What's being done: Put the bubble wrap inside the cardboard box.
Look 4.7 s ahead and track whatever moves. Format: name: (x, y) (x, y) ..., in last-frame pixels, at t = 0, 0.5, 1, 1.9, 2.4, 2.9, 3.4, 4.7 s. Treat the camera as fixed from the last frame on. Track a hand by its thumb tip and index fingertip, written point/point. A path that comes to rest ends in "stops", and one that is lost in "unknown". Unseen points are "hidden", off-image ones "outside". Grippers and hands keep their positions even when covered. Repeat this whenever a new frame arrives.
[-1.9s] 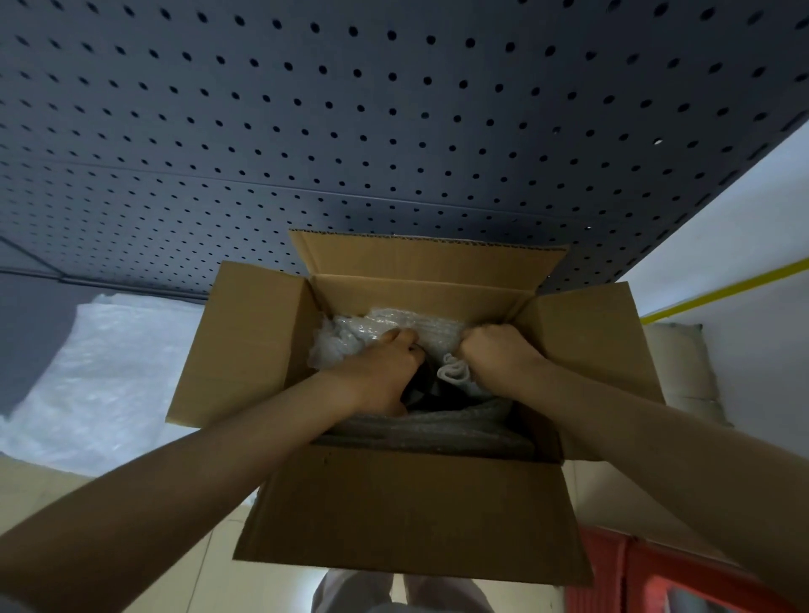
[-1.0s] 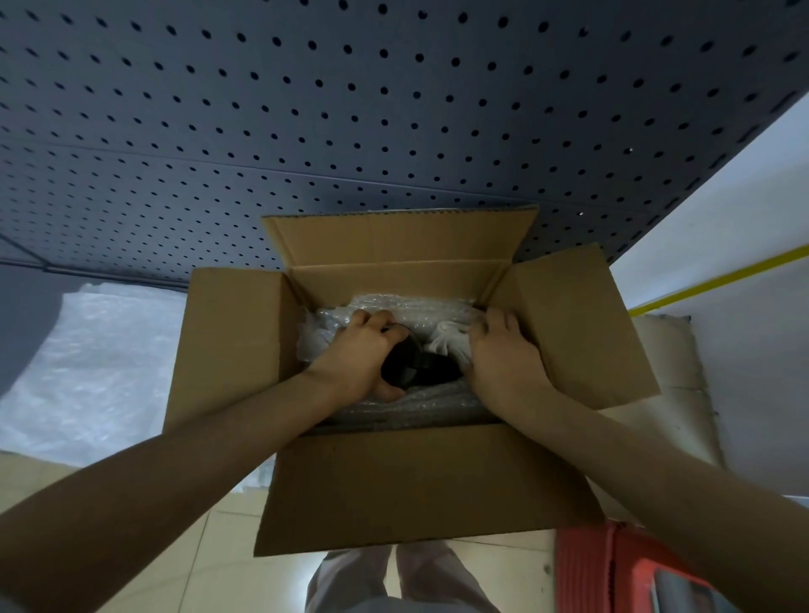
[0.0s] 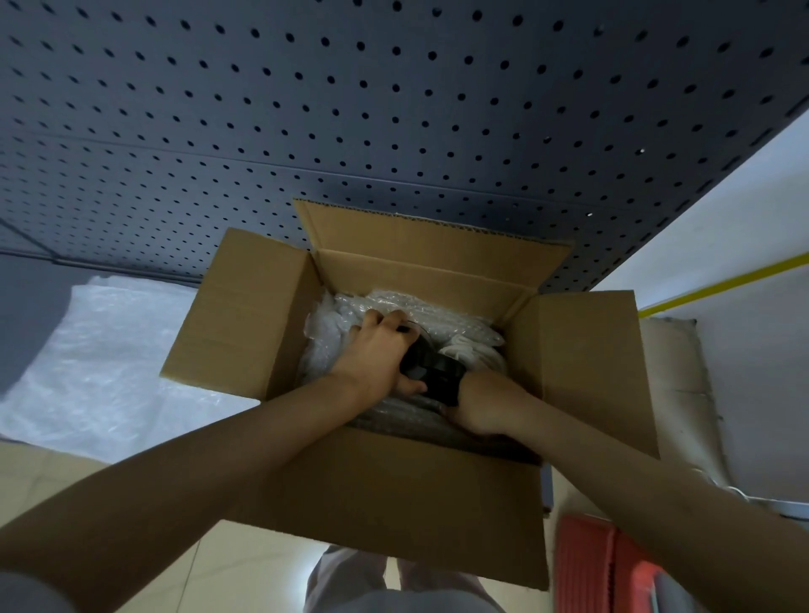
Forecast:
small clear bubble wrap piece: hidden hidden hidden (232, 324) (232, 324) (211, 331) (125, 343) (7, 403)
left hand: (422, 386)/(416, 327) (423, 378)/(414, 317) (326, 327)/(330, 297) (21, 369)/(45, 340) (68, 339)/(84, 324) (111, 334)/(139, 307) (93, 380)/(131, 303) outside
right hand: (445, 402)/(453, 403) (444, 389)/(444, 366) (390, 359)/(386, 332) (111, 368)/(134, 342) (194, 341)/(205, 337) (191, 350)/(242, 313) (84, 360)/(126, 316) outside/(97, 349)

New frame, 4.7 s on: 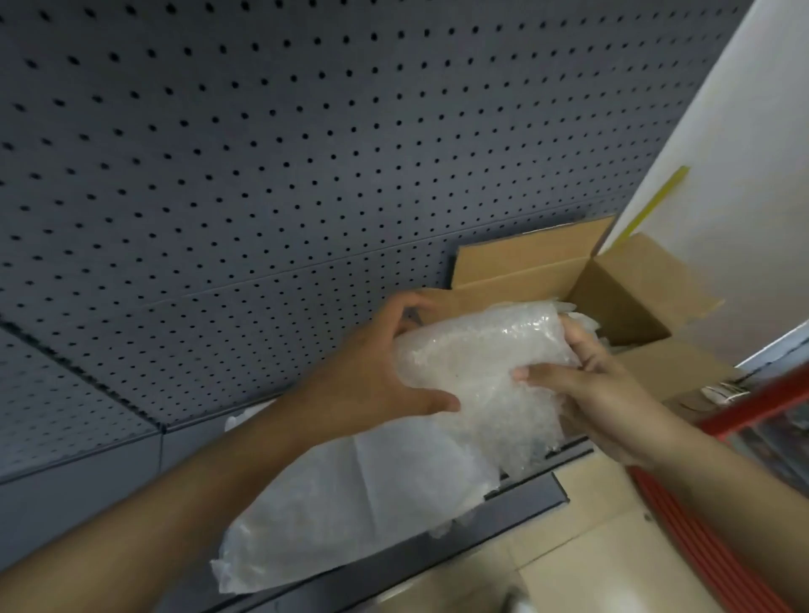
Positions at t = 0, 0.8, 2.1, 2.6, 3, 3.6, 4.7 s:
small clear bubble wrap piece: (490, 377) (677, 306) (617, 324) (586, 339) (592, 341) (587, 355) (582, 343)
left hand: (469, 406)/(447, 304) (630, 306)/(643, 268) (578, 350)/(564, 351) (583, 360)/(578, 363) (576, 364)/(563, 364) (568, 367)/(557, 356) (531, 328)/(526, 314)
right hand: (513, 379)/(507, 330) (748, 282)/(652, 277) (637, 314)/(598, 318) (591, 318)/(581, 316) (613, 343)/(602, 339) (572, 341)/(570, 337) (574, 325)/(587, 316)

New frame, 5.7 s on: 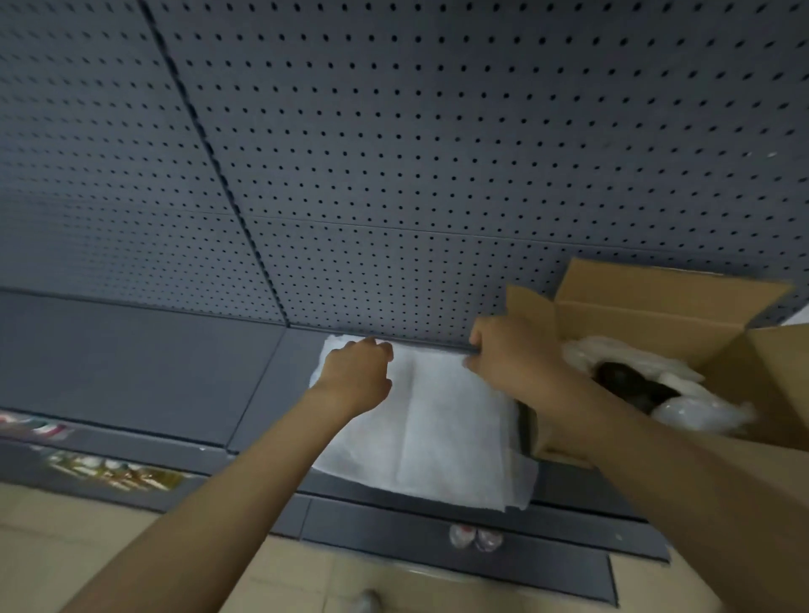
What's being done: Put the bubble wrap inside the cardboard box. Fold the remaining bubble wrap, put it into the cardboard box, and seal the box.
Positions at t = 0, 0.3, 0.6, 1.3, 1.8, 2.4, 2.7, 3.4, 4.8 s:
large white bubble wrap sheet: (417, 423) (417, 423) (397, 413) (348, 413) (358, 403) (307, 407) (316, 411) (311, 422) (315, 329)
left hand: (388, 372)/(390, 346) (339, 380)/(348, 361) (328, 408)/(339, 391) (303, 427)/(313, 413) (311, 419)/(322, 403) (241, 391)/(251, 377) (230, 401)/(240, 386) (265, 403)/(273, 388) (254, 320)/(250, 304)
right hand: (466, 353)/(478, 348) (404, 398)/(419, 389) (428, 439)/(442, 413) (410, 417)/(457, 399) (411, 381)/(426, 373) (296, 410)/(315, 406) (299, 451)/(314, 420) (369, 427)/(344, 436) (413, 323)/(414, 307)

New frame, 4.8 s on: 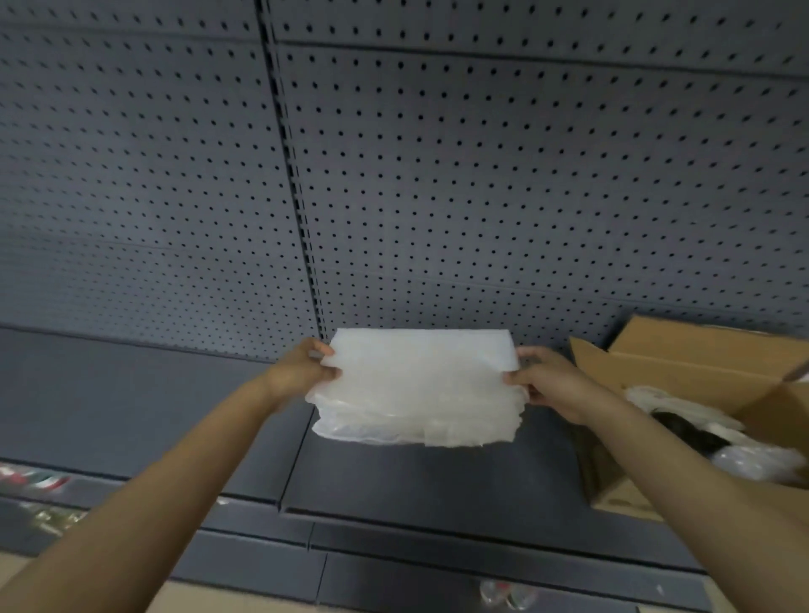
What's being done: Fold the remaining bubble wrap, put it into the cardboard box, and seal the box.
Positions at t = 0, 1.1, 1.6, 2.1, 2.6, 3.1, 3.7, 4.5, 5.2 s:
brown cardboard box: (702, 423) (702, 423) (702, 423) (702, 423) (702, 423) (750, 447) (737, 446) (747, 428) (736, 439)
large white bubble wrap sheet: (421, 386) outside outside outside outside outside stops
left hand: (337, 372)/(331, 355) (642, 358)/(627, 344) (694, 408)/(685, 376) (662, 429)/(641, 375) (645, 424)/(621, 365) (741, 426)/(701, 377) (788, 508)/(730, 431) (753, 426)/(707, 407) (708, 420)/(715, 346)
right hand: (500, 377)/(499, 361) outside outside outside/(789, 398) (808, 456)/(780, 405) outside (800, 446)/(780, 433) outside/(777, 398) (765, 455)/(756, 344)

